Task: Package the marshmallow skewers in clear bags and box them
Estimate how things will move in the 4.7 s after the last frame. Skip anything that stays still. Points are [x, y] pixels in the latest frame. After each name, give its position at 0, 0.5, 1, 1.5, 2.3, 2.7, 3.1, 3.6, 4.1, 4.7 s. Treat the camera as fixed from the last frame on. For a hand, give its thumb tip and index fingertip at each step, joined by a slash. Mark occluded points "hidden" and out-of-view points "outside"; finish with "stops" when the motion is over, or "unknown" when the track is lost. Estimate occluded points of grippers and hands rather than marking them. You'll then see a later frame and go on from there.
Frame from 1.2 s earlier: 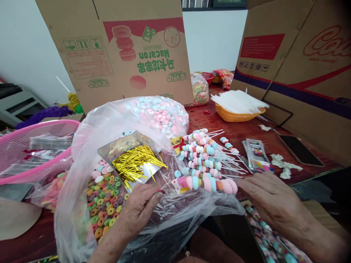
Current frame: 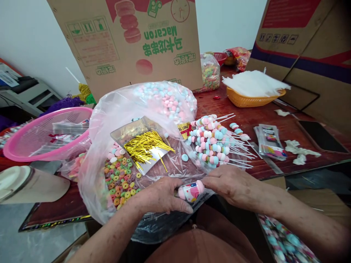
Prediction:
clear printed candy bag: [181, 194] [170, 211] [168, 203] [176, 196] [172, 207] [174, 199] [164, 185] [158, 190] [146, 225] [149, 192]
pastel marshmallow skewer: [185, 193] [172, 209] [171, 200] [178, 195] [170, 209] [173, 202] [158, 196] [151, 205] [146, 225] [148, 194]
left hand: [193, 213]/[188, 200] [202, 212]/[196, 195] [171, 220]/[177, 207] [188, 210]/[184, 197] [184, 189]/[185, 202] [178, 187]/[181, 197] [163, 175]/[165, 186] [168, 190]/[170, 196] unknown
right hand: [209, 186]/[208, 194] [201, 179]/[205, 186] [213, 179]/[216, 188] [214, 188]/[219, 198] [197, 183]/[202, 190] [186, 188]/[189, 194] [171, 180]/[174, 171] [167, 184]/[169, 189] [166, 198]/[152, 197] [156, 178]/[159, 190]

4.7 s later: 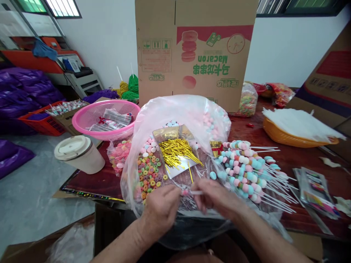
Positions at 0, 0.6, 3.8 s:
clear printed candy bag: [184, 194] [176, 213] hidden
pastel marshmallow skewer: [182, 196] [176, 214] hidden
gold twist tie: [190, 173] [181, 186] hidden
left hand: [180, 197]/[185, 194] [184, 190]/[185, 195] [267, 206]/[247, 185]
right hand: [193, 183]/[192, 196] [188, 192]/[175, 181] unknown

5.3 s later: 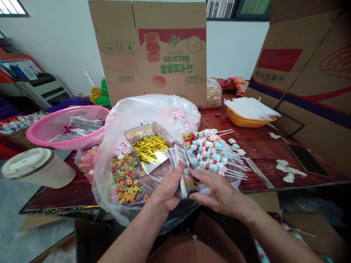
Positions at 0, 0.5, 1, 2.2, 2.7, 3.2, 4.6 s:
thick stack of clear printed bags: [183, 172] [184, 172] [177, 171] [118, 156] [228, 155] hidden [261, 152]
thin stack of clear printed bags: hidden hidden hidden [164, 179] [160, 172] [179, 180] [180, 174]
left hand: [184, 160]/[190, 160] [186, 163]/[190, 161] [183, 169]/[183, 160] [123, 160]/[118, 146] [202, 174]/[198, 149] [179, 190]/[178, 176] [175, 171]/[180, 170]
right hand: [193, 193]/[185, 177] [196, 185]/[187, 183] [188, 189]/[183, 182] [182, 183]/[172, 180] [238, 165]/[231, 158] unknown

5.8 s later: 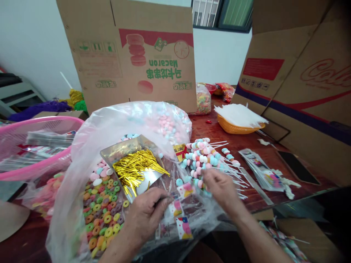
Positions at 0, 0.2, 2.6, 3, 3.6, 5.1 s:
clear printed candy bag: [174, 196] [168, 189] [178, 207] [174, 212] [168, 200] [166, 215]
pastel marshmallow skewer: hidden hidden [200, 206] [188, 211] [182, 198] [173, 214]
left hand: [169, 199]/[171, 203] [160, 194]/[166, 194] [176, 210]/[180, 196] [193, 230]/[187, 215] [181, 222]/[181, 175] [172, 232]/[177, 217]
right hand: [204, 172]/[207, 184] [225, 164]/[222, 167] unknown

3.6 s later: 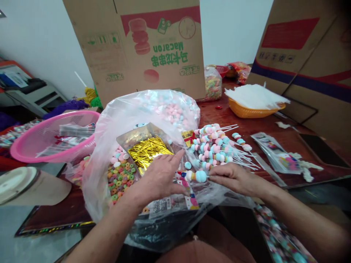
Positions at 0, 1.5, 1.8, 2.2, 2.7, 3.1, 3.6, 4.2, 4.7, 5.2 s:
clear printed candy bag: [177, 178] [175, 189] [175, 194] [180, 192] [184, 191] [164, 220] [166, 204] [150, 256] [156, 219] [122, 227]
pastel marshmallow skewer: [189, 176] [181, 188] [181, 192] [181, 191] [183, 192] [164, 222] [164, 209] [150, 256] [156, 221] [122, 229]
left hand: [189, 195]/[188, 157] [180, 202]/[184, 191] [179, 224]/[178, 208] [189, 206]/[191, 192] [192, 187]/[190, 185] [177, 202]/[179, 207] [170, 199]/[171, 200] [173, 221]/[169, 233] [151, 220]/[155, 220] [130, 198]/[132, 198]
right hand: [208, 180]/[211, 188] [211, 177]/[214, 185] [220, 178]/[221, 187] [210, 188]/[209, 195] [194, 179]/[197, 187] [190, 176]/[198, 185] [171, 199]/[176, 210] [172, 223]/[154, 219] [155, 210]/[165, 224] [154, 178]/[155, 183]

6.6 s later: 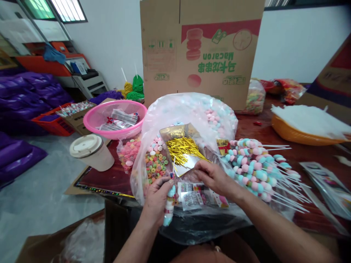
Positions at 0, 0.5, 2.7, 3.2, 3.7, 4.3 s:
clear printed candy bag: [169, 203] [186, 209] outside hidden hidden hidden
pastel marshmallow skewer: [169, 205] [186, 210] outside hidden hidden hidden
gold twist tie: [187, 174] [187, 185] outside hidden hidden hidden
clear printed candy bag: hidden hidden hidden [219, 164] [216, 189] [235, 204]
left hand: [176, 179]/[173, 180] [191, 191]/[192, 187] unknown
right hand: [195, 171]/[194, 176] [194, 189]/[190, 166] outside outside [219, 192]/[222, 201] [252, 189]/[254, 207]

